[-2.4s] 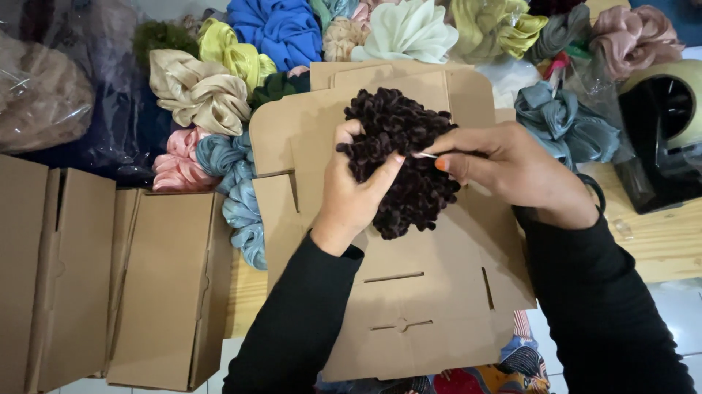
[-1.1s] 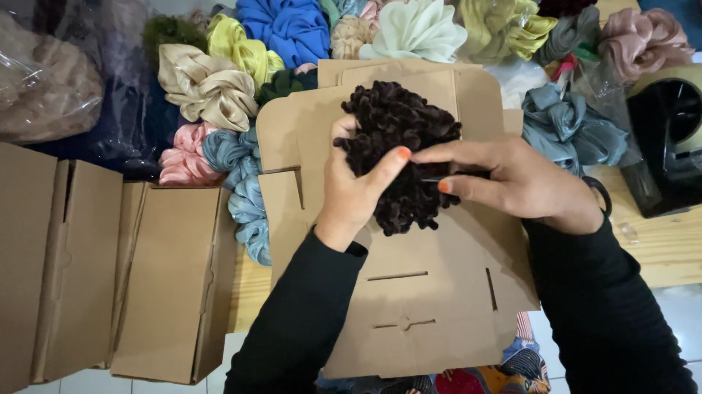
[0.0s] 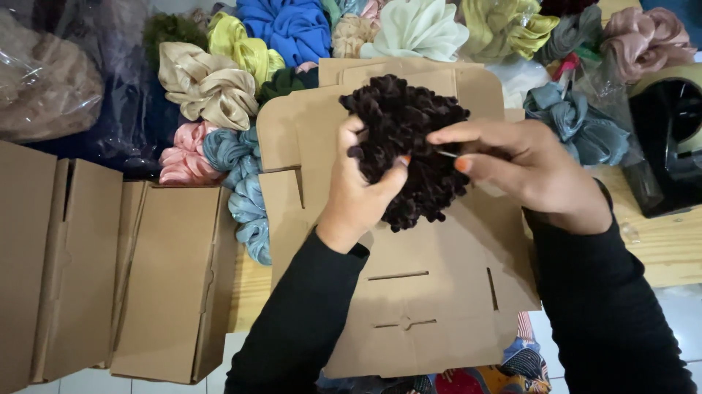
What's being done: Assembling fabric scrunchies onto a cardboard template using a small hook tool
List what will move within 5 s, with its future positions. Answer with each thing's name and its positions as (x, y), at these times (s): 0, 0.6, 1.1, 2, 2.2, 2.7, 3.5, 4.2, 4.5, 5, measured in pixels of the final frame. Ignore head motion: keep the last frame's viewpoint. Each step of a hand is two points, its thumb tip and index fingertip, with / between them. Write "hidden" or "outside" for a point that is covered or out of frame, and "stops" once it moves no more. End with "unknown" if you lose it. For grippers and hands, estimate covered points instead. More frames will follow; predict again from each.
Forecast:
dark brown ruffled scrunchie: (406, 151) (405, 154) (410, 155) (414, 158) stops
small metal hook tool: (452, 155) (452, 156) (446, 149) (450, 147) (458, 145) (448, 165) (453, 152) (465, 150) (467, 151) (459, 156)
left hand: (402, 160)/(376, 122) (400, 160)/(374, 130) (404, 166)/(385, 127) (403, 171)/(390, 132) (402, 169)/(388, 130) (408, 170)/(398, 143) (409, 162)/(401, 129) (403, 160)/(399, 143) (402, 161)/(410, 152) (407, 166)/(422, 169)
right hand: (461, 163)/(433, 137) (461, 164)/(431, 142) (459, 158)/(433, 135) (461, 155)/(438, 144) (467, 153)/(444, 141) (455, 172)/(430, 151) (461, 161)/(443, 142) (476, 157)/(456, 143) (474, 157)/(446, 150) (470, 165)/(439, 151)

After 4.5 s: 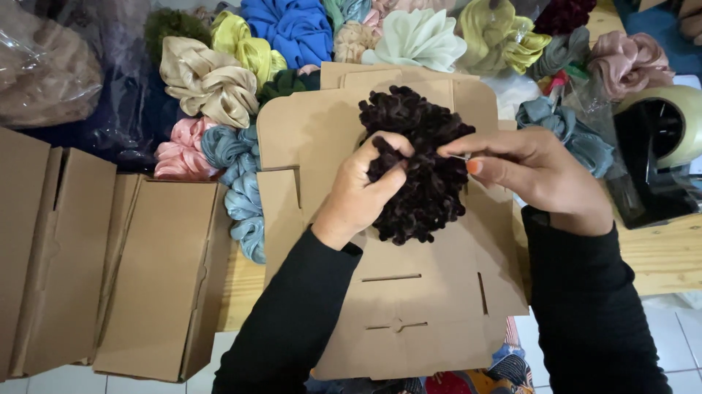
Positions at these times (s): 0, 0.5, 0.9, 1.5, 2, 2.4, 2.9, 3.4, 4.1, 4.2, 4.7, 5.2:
small metal hook tool: (465, 158) (458, 162) (457, 166) (440, 163) (467, 142) (454, 171) (454, 168) (461, 156) (456, 157) (455, 154) (458, 157) (456, 160)
left hand: (401, 166)/(410, 157) (406, 171)/(421, 174) (420, 171)/(419, 174) (415, 168)/(416, 149) (413, 170)/(417, 160) (420, 163)/(402, 172) (421, 181)/(413, 172) (420, 179)/(410, 175) (412, 173)/(420, 163) (411, 174)/(422, 164) (416, 166)/(414, 160) (408, 155)/(373, 131)
right hand: (472, 163)/(445, 156) (469, 171)/(438, 157) (465, 172)/(435, 164) (449, 169)/(425, 157) (476, 152)/(454, 131) (463, 182)/(434, 164) (462, 175)/(435, 159) (468, 164)/(446, 156) (467, 164)/(437, 155) (464, 161)/(440, 155) (463, 166)/(443, 153) (462, 165)/(436, 139)

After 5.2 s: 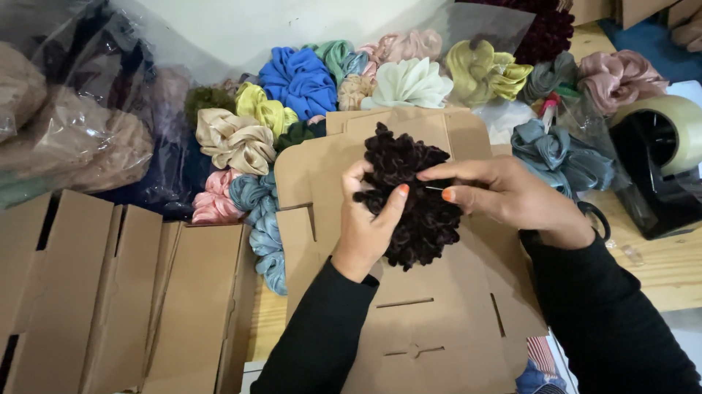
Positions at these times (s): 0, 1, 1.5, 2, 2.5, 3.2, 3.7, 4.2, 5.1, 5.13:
dark brown ruffled scrunchie: (408, 196) (415, 200) (411, 203) (421, 202) (410, 191) (407, 185) (409, 188) stops
small metal hook tool: (441, 188) (442, 189) (434, 218) (442, 197) (445, 190) (434, 216) (445, 219) (441, 204) (450, 189) (450, 188)
left hand: (401, 187)/(370, 169) (395, 191)/(385, 184) (403, 189)/(386, 182) (416, 216)/(400, 185) (408, 204)/(388, 180) (389, 194)/(379, 192) (401, 208)/(387, 182) (409, 212)/(393, 186) (398, 208)/(390, 184) (399, 207)/(389, 183)
right hand: (447, 193)/(421, 172) (451, 194)/(429, 165) (447, 221)/(421, 205) (449, 201)/(426, 196) (451, 197)/(426, 188) (440, 223)/(410, 204) (454, 227)/(424, 215) (450, 209)/(424, 194) (462, 197)/(433, 189) (461, 195)/(435, 188)

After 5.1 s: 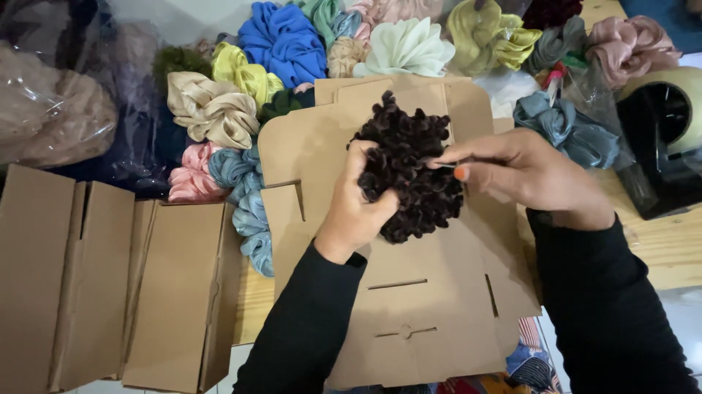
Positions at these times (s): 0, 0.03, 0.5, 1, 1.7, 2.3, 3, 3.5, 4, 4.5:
dark brown ruffled scrunchie: (408, 170) (408, 170) (396, 152) (389, 154) (393, 156) (394, 157) (398, 167) stops
small metal hook tool: (451, 166) (451, 165) (445, 155) (436, 170) (431, 168) (446, 156) (437, 184) (439, 167) (432, 178) (434, 172)
left hand: (393, 186)/(385, 160) (394, 185)/(384, 159) (385, 181)/(366, 143) (385, 178)/(392, 170) (395, 177)/(387, 163) (395, 177)/(399, 146) (395, 169)/(374, 187) (395, 178)/(378, 182) (395, 180)/(382, 167) (401, 182)/(392, 139)
right hand: (464, 174)/(432, 166) (463, 173)/(434, 165) (457, 164)/(423, 151) (445, 178)/(412, 169) (441, 173)/(413, 164) (457, 166)/(426, 139) (445, 191)/(412, 174) (449, 173)/(424, 164) (439, 186)/(412, 163) (443, 178)/(414, 166)

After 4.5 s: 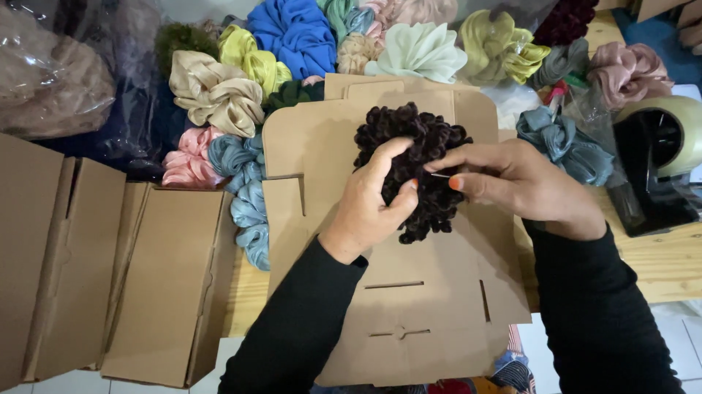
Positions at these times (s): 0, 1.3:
small metal hook tool: (446, 176) (468, 185)
left hand: (411, 184)/(407, 140) (410, 184)/(387, 188)
right hand: (456, 183)/(427, 169) (476, 193)/(442, 181)

